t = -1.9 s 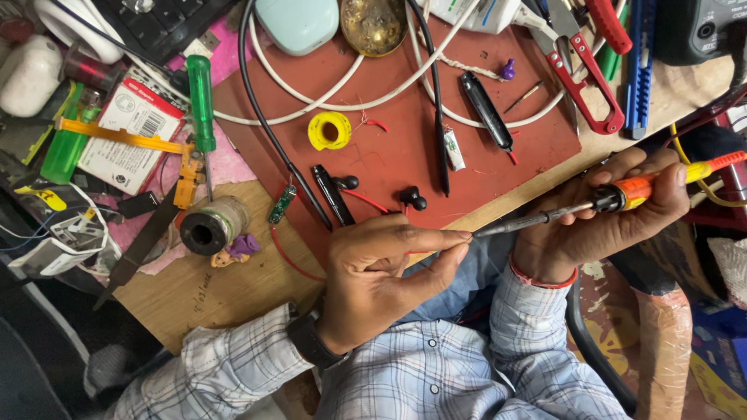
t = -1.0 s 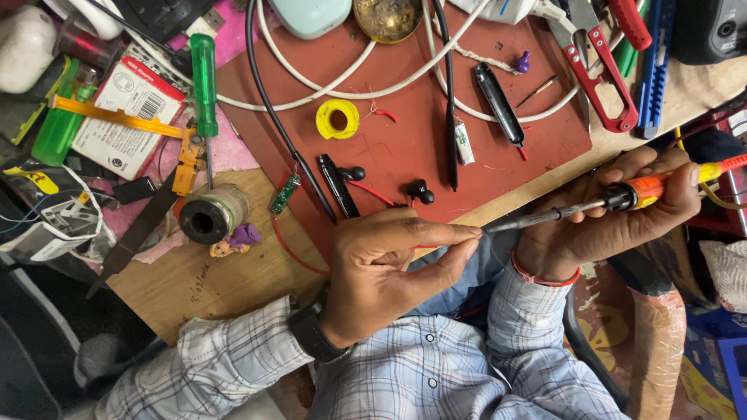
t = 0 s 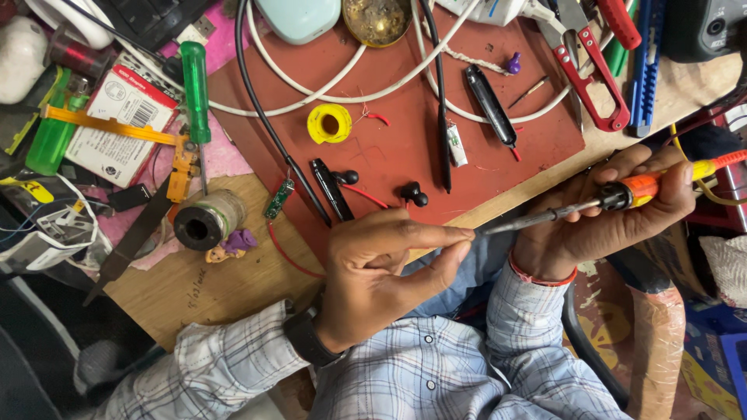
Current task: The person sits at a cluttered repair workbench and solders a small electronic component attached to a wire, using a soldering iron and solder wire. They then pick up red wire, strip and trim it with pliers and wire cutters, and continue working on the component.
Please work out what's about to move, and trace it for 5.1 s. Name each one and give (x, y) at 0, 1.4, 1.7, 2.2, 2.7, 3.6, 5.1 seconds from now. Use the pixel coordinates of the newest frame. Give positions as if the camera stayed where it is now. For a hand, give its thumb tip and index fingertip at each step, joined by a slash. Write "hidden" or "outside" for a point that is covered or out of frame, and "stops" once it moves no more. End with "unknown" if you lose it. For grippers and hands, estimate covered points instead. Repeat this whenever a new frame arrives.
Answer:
orange and yellow soldering iron: (615, 196) outside outside outside outside hidden (660, 203)
small silver-white battery: (456, 145) (603, 201) (595, 200) (585, 199) (575, 202) (567, 202) (533, 181)
red earphone wire with black earbud: (407, 204) (570, 246) (564, 245) (553, 243) (544, 247) (530, 297) (497, 235)
left hand: (460, 249)/(464, 228) (606, 260)/(613, 255) (599, 254)/(604, 251) (583, 255)/(593, 251) (574, 258)/(583, 254) (554, 283)/(566, 270) (525, 262)/(507, 277)
right hand: (699, 177)/(640, 182) outside outside outside outside outside (568, 235)/(602, 238)

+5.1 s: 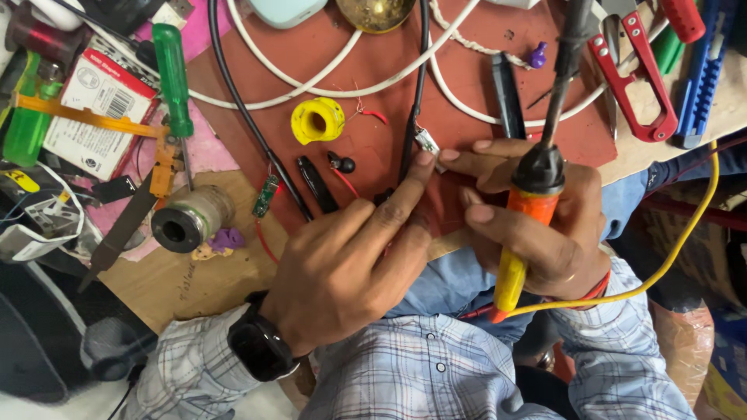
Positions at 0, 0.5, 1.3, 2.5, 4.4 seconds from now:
orange and yellow soldering iron: (540, 169) (539, 185) (517, 155) (666, 226) hidden
small silver-white battery: (427, 144) (422, 158) (415, 150) (408, 151) (391, 155)
red earphone wire with black earbud: (385, 198) (378, 196) (374, 240) hidden hidden
left hand: (413, 228)/(391, 241) (412, 219)/(413, 203) (401, 217)/(421, 186) (409, 175)/(397, 177) (384, 183)/(380, 187)
right hand: (461, 202)/(470, 203) (467, 218)/(468, 219) (452, 223)/(462, 202) (604, 221)/(590, 162) outside

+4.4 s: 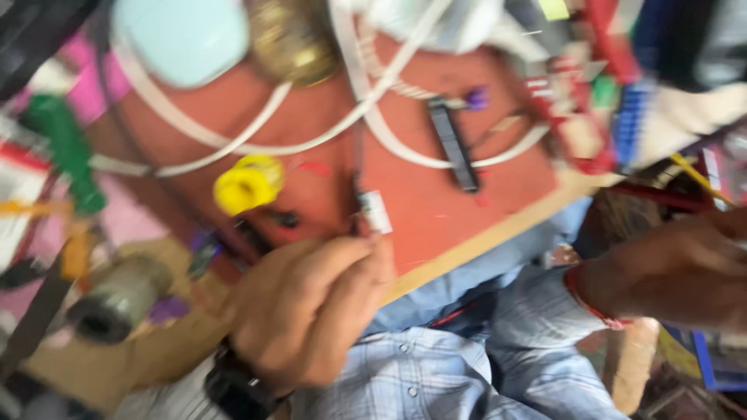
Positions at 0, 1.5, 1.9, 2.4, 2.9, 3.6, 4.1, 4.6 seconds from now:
orange and yellow soldering iron: hidden (582, 178) (500, 157) (487, 153) (548, 161) (623, 185) (629, 227) (620, 231)
small silver-white battery: (375, 211) (377, 185) (377, 185) (377, 185) (377, 185) (372, 185) stops
left hand: (371, 240)/(368, 248) (392, 267)/(398, 263) (390, 266)/(394, 260) (391, 267)/(393, 258) (376, 248)/(385, 239) (370, 214)/(364, 218) (369, 213)/(363, 210) (366, 214)/(355, 221)
right hand: outside (674, 233)/(648, 162) (619, 199)/(628, 130) (629, 192)/(628, 131) (654, 205)/(639, 148) (688, 230)/(615, 188) (669, 241)/(638, 209) (683, 265)/(644, 228)

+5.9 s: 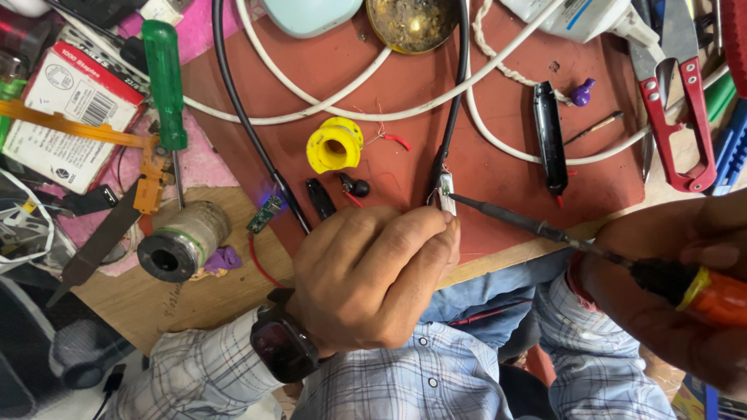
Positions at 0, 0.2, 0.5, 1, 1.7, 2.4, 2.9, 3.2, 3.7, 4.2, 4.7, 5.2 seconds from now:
orange and yellow soldering iron: (662, 278) (661, 280) (662, 282) (663, 284) (691, 290) (713, 285) (714, 259) (741, 161) (556, 209) (483, 144) (476, 146) (472, 148)
small silver-white battery: (447, 194) (447, 194) (447, 194) (446, 195) (447, 196) (449, 195) (456, 198) (456, 198) (453, 200) (431, 201) stops
red earphone wire with black earbud: hidden hidden hidden hidden hidden (398, 268) (395, 248) (395, 248) (402, 259) (395, 262) (393, 276) (392, 281)
left hand: (450, 218)/(438, 223) (449, 220)/(437, 225) (450, 218)/(438, 223) (450, 218)/(440, 222) (444, 217)/(439, 220) (453, 225)/(446, 222) (447, 242)/(407, 201) (420, 232)/(394, 182) (408, 204)/(402, 191) (403, 214)/(394, 201) (410, 237)/(400, 221) (406, 249)/(396, 236)
right hand: outside/(697, 287) outside/(701, 287) (743, 341)/(695, 282) outside/(702, 289) outside/(727, 290) outside outside (737, 323)/outside (484, 253)/(500, 250) (436, 224)/(436, 209) stops

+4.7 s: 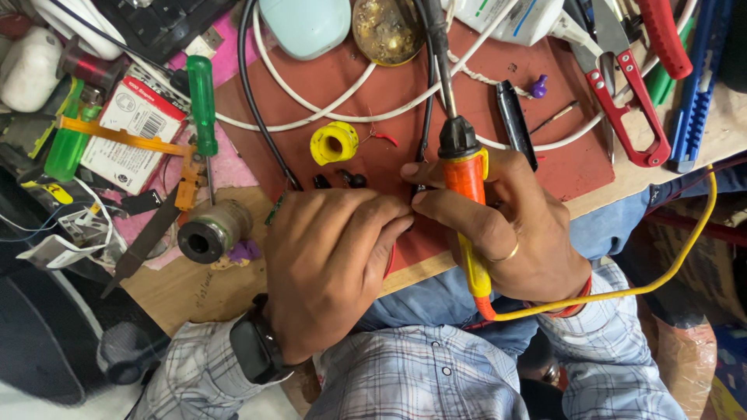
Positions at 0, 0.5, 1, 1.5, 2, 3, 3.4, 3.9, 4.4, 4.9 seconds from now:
orange and yellow soldering iron: (459, 139) (455, 142) (514, 149) (608, 227) (471, 187) (527, 184) (528, 178) (554, 182) (523, 184) (533, 184)
small silver-white battery: (421, 189) (420, 189) (426, 188) (426, 188) (429, 188) (429, 183) (433, 188) (432, 190) stops
red earphone wire with black earbud: (391, 254) (390, 258) (389, 239) (393, 244) (393, 259) (383, 210) (386, 209) (383, 213) stops
left hand: (406, 221)/(395, 205) (402, 232)/(391, 217) (364, 223)/(355, 210) (381, 219)/(414, 188) (399, 210)/(415, 183) (435, 225)/(432, 210) (429, 224)/(435, 212) (432, 223)/(433, 215) (422, 223)/(434, 213) (429, 226)/(440, 219)
right hand: (435, 212)/(422, 191) (433, 215)/(423, 193) (457, 214)/(470, 200) (534, 254)/(539, 220) (416, 229)/(424, 213) (454, 223)/(474, 214) (467, 224)/(469, 214) (482, 212)/(486, 212) (462, 226)/(468, 214) (468, 233)/(488, 228)

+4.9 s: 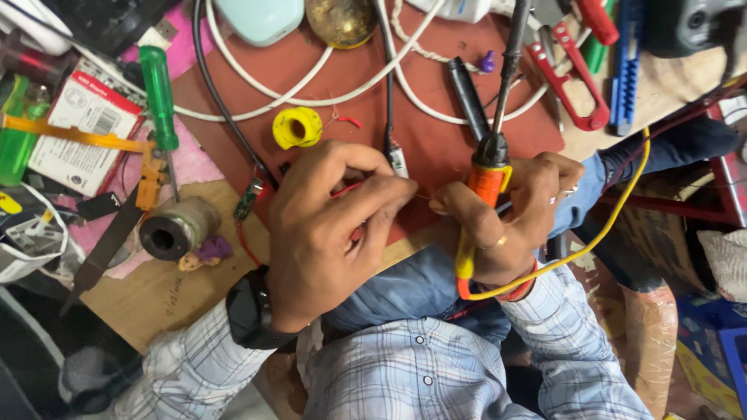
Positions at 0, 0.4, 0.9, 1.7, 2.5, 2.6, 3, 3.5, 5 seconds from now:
red-handled snips: (558, 61) (558, 61) (558, 61) (585, 78) (451, 223) (450, 220) (450, 221) (523, 147) (511, 51)
red earphone wire with black earbud: (348, 190) (348, 190) (340, 190) (351, 183) (355, 178) (356, 177) (358, 176) (359, 179) (347, 194)
left hand: (395, 196)/(404, 185) (395, 193)/(401, 177) (395, 195)/(399, 177) (405, 183)/(402, 173) (405, 186)/(401, 173) (406, 186)/(400, 173) (407, 187)/(401, 174) (409, 187)/(403, 175) (295, 151)/(274, 130)
right hand: (436, 208)/(453, 198) outside outside (575, 100)/(601, 92) (463, 221)/(435, 209) (464, 219)/(438, 201) (467, 218)/(437, 233) (523, 155)/(528, 141) unknown

